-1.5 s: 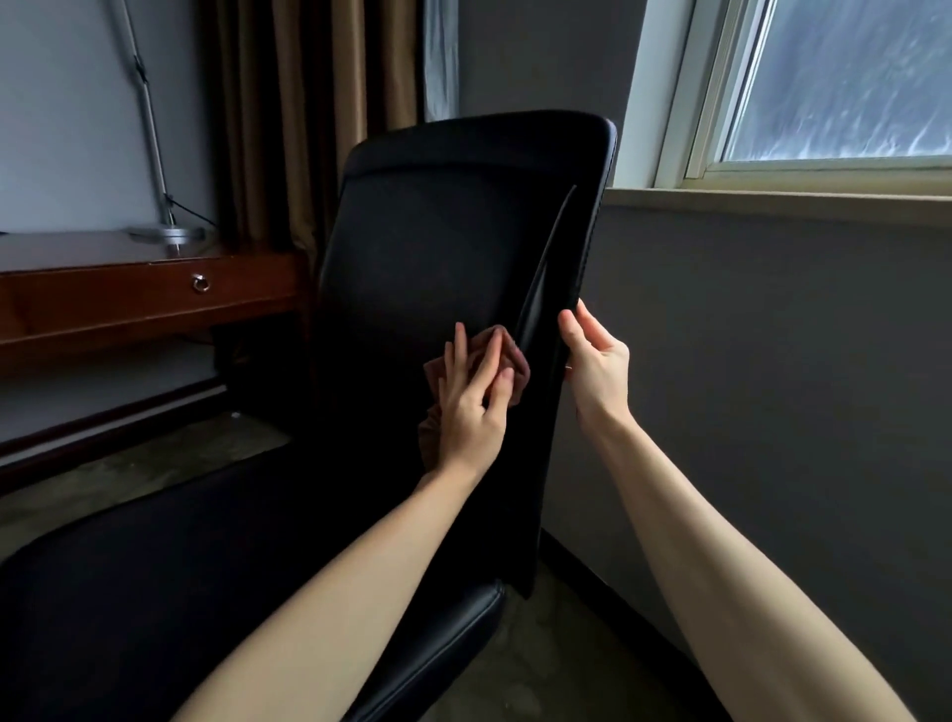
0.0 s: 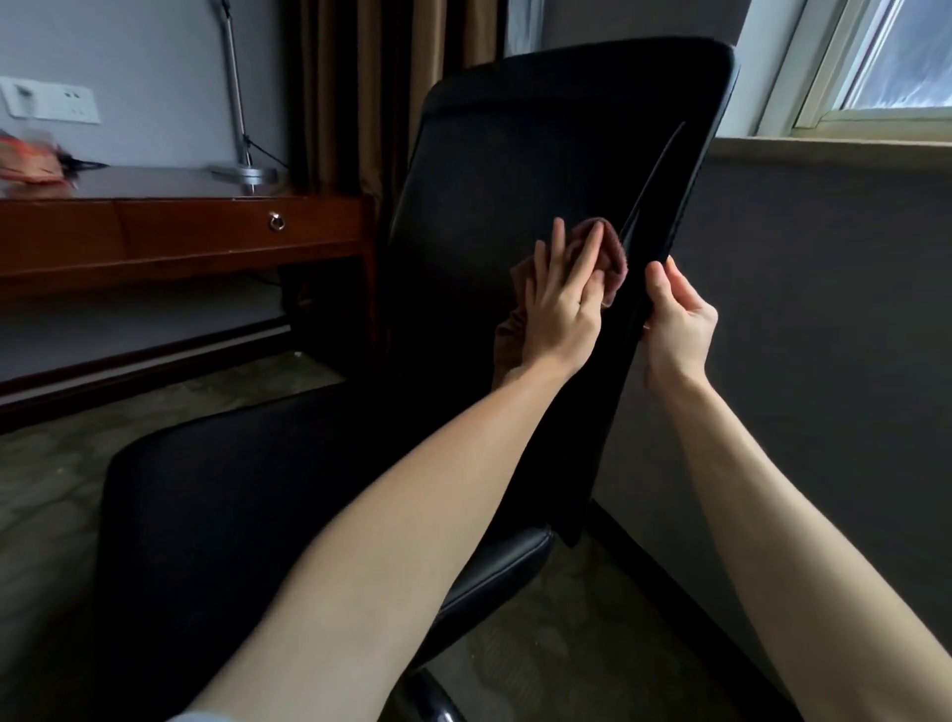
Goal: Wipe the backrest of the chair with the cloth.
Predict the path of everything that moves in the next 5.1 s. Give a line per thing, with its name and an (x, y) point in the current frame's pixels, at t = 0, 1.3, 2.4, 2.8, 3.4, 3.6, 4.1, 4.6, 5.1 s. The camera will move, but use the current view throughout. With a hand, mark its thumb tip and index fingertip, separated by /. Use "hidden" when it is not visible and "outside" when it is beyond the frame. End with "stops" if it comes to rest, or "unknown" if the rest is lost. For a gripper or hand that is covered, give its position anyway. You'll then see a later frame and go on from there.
pinkish-brown cloth: (571, 280) (580, 421) (626, 379) (591, 493) (605, 439) (597, 465) (605, 426) (659, 223) (616, 382)
left hand: (596, 271)/(594, 224) (586, 391)/(570, 307) (606, 335)/(560, 268) (603, 341)/(561, 272) (600, 337)/(562, 271) (599, 336)/(559, 270) (596, 336)/(560, 269) (590, 327)/(555, 256) (591, 334)/(555, 266)
right hand: (645, 263)/(654, 256) (606, 377)/(600, 381) (654, 339)/(625, 327) (606, 479)/(596, 463) (616, 434)/(607, 414) (607, 459)/(599, 442) (612, 422)/(609, 401) (661, 216)/(637, 217) (617, 374)/(604, 360)

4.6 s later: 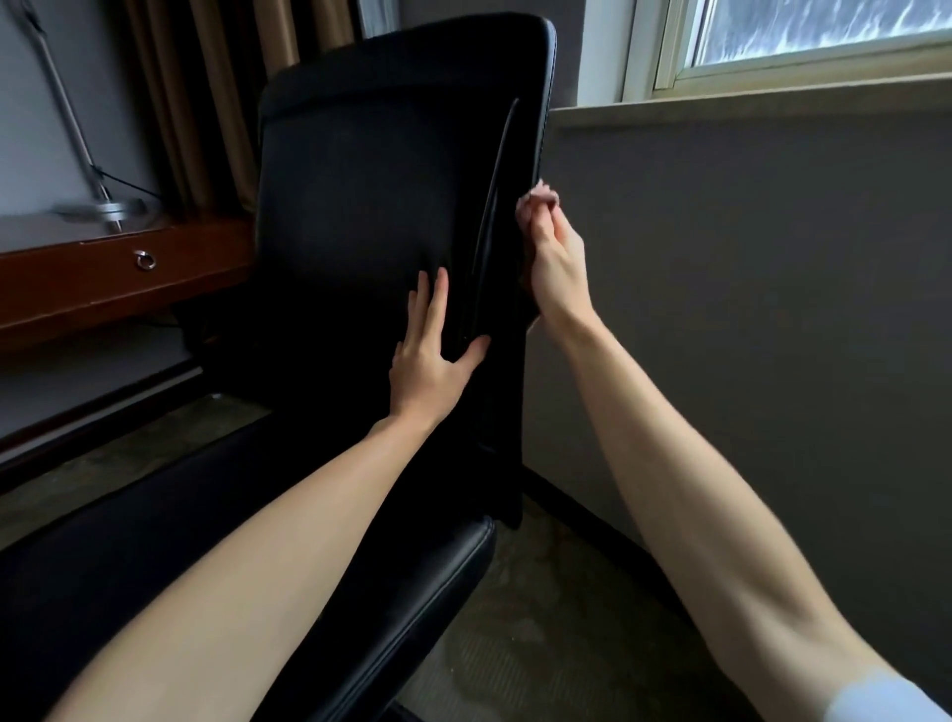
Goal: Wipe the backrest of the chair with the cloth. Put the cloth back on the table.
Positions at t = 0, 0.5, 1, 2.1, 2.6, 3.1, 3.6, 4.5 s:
pinkish-brown cloth: (531, 216) (524, 382) (520, 380) (470, 7) outside outside outside outside
left hand: (485, 333)/(433, 265) (487, 339)/(437, 275) (486, 341)/(438, 279) outside outside unknown
right hand: (532, 209)/(508, 214) (522, 375)/(510, 361) (516, 384)/(500, 371) outside/(459, 22) outside outside unknown

